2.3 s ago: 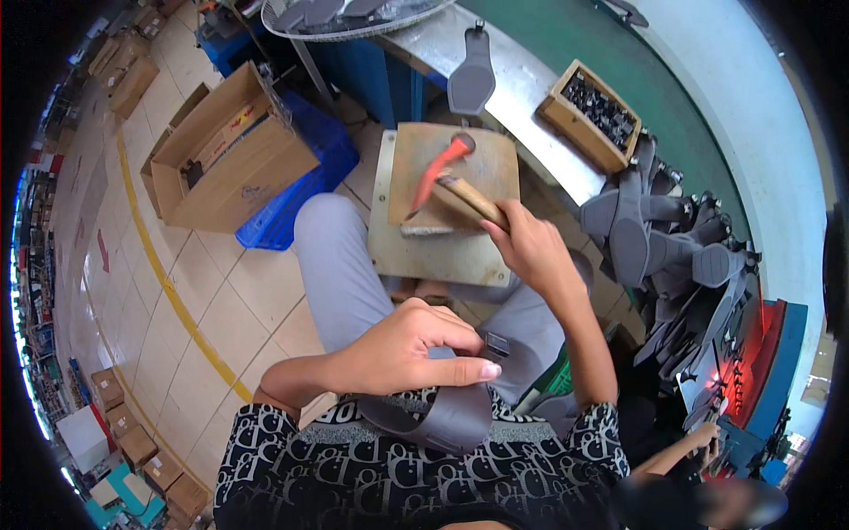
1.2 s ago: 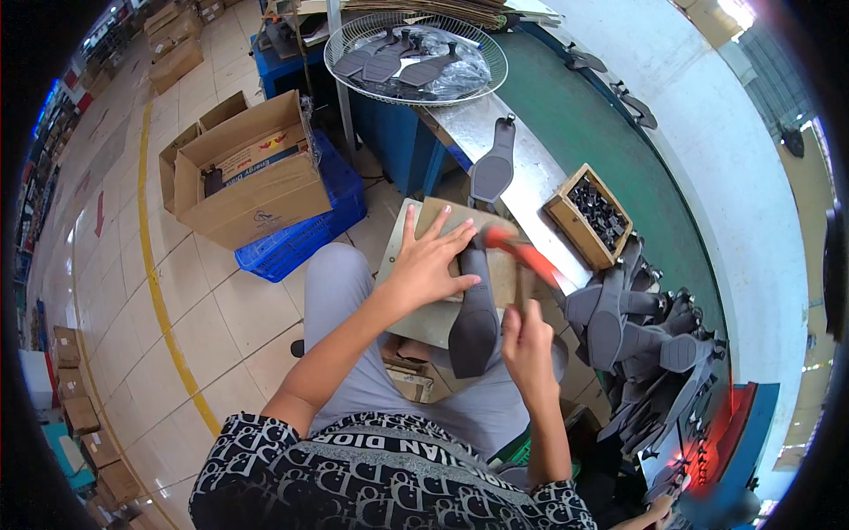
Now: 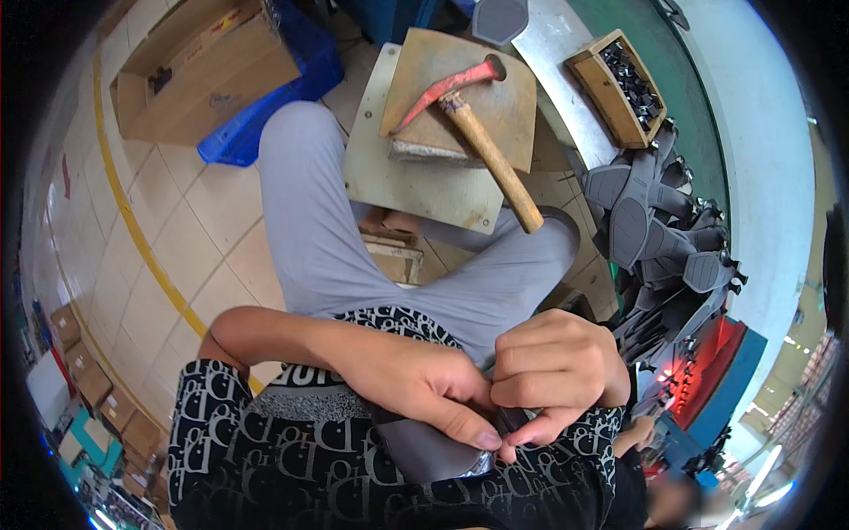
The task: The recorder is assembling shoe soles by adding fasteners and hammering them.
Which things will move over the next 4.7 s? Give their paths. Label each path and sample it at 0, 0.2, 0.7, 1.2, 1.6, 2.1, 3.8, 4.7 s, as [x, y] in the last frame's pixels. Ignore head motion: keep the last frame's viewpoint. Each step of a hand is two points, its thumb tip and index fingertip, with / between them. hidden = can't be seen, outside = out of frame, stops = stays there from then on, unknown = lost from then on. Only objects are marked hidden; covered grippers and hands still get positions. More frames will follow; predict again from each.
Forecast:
gray heeled shoe sole: [438, 444] [431, 452] [435, 463] [444, 463] [445, 445] [453, 409] hidden hidden
gray heeled shoe sole: [706, 270] [706, 270] [706, 270] [706, 270] [706, 270] [706, 270] [706, 270] [394, 181]
left hand: [491, 450]/[498, 453] [484, 455]/[473, 476] [487, 468]/[461, 473] [482, 453]/[463, 447] [493, 427]/[464, 438] [501, 372]/[466, 391] unknown
right hand: [506, 437]/[501, 398] [500, 460]/[497, 411] [500, 465]/[506, 429] [509, 448]/[506, 408] [518, 431]/[503, 391] [504, 365]/[487, 315] [732, 264]/[732, 272] [504, 187]/[541, 140]

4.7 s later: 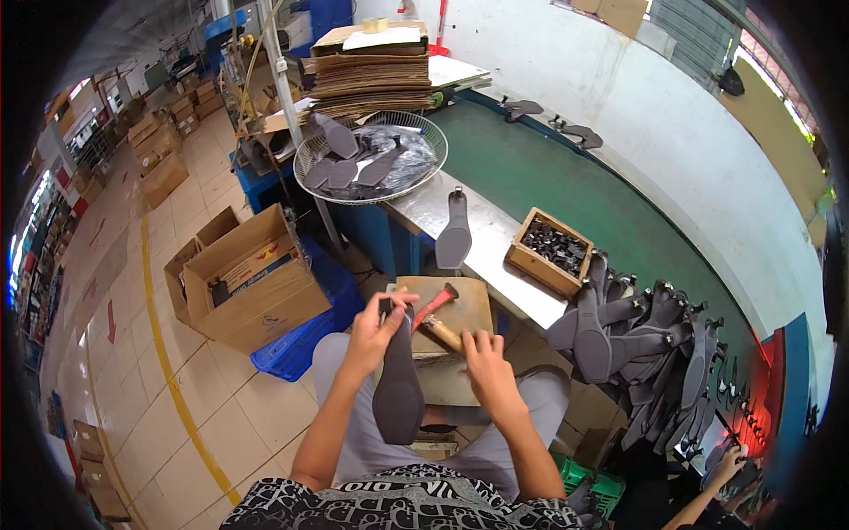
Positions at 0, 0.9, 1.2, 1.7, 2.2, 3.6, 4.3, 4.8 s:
red-headed hammer with wooden handle: [440, 326] [581, 384] [585, 402] [618, 386] [525, 347] [507, 315] [564, 407] [565, 409]
gray heeled shoe sole: [398, 378] [432, 352] [432, 352] [432, 352] [432, 352] [436, 359] [386, 134] [369, 151]
gray heeled shoe sole: [454, 233] [454, 233] [454, 233] [454, 233] [454, 233] [454, 233] [454, 233] [466, 216]
small black heel tip with pin: hidden hidden hidden [573, 260] [461, 348] [428, 301] hidden hidden
small black heel tip with pin: hidden hidden hidden hidden hidden [478, 323] [534, 404] [530, 409]
left hand: [403, 306]/[402, 306] [548, 237]/[548, 225] [571, 242]/[573, 241] [567, 263]/[569, 258] [456, 353]/[459, 329] [438, 310]/[433, 295] [448, 147]/[444, 127] [454, 165]/[454, 161]
right hand: [462, 366]/[470, 332] [568, 390]/[569, 389] [569, 401]/[570, 401] [593, 380]/[591, 370] [475, 351]/[473, 339] [486, 332]/[485, 322] [545, 412]/[544, 406] [542, 414]/[541, 408]

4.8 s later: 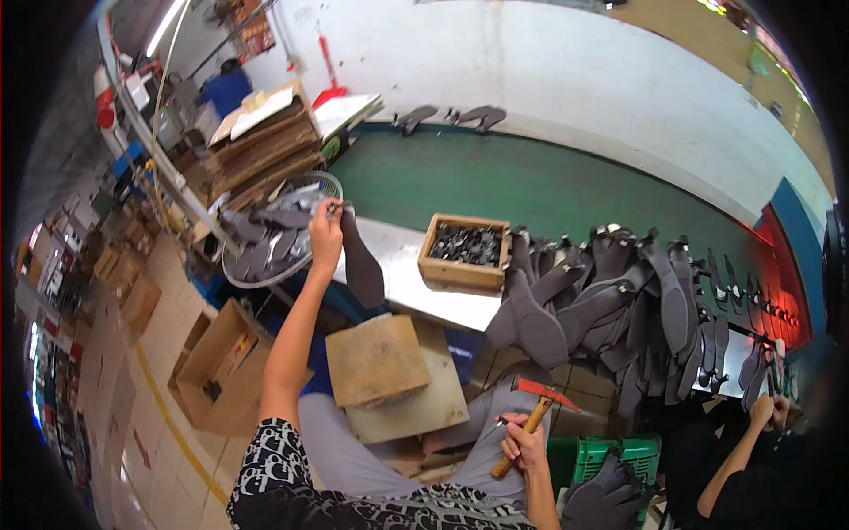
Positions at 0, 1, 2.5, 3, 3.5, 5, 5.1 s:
red-headed hammer with wooden handle: [536, 413] [376, 355] [444, 349] [400, 347] [400, 376] stops
gray heeled shoe sole: [359, 261] [384, 415] [387, 407] [398, 466] [394, 525] hidden hidden
gray heeled shoe sole: hidden hidden hidden hidden hidden [574, 266] [445, 344]
small black heel tip with pin: [500, 421] hidden [356, 354] [367, 406] [368, 480] hidden hidden
left hand: [339, 214]/[338, 210] [360, 369]/[352, 353] [373, 381]/[328, 332] [362, 416]/[363, 410] [354, 493]/[369, 492] [408, 318]/[409, 288] [422, 327]/[425, 303]
right hand: [511, 426]/[509, 420] [365, 362]/[356, 353] [383, 397]/[381, 370] [383, 376]/[373, 349] [363, 486]/[356, 467] [550, 304]/[593, 276] [472, 347]/[502, 307]

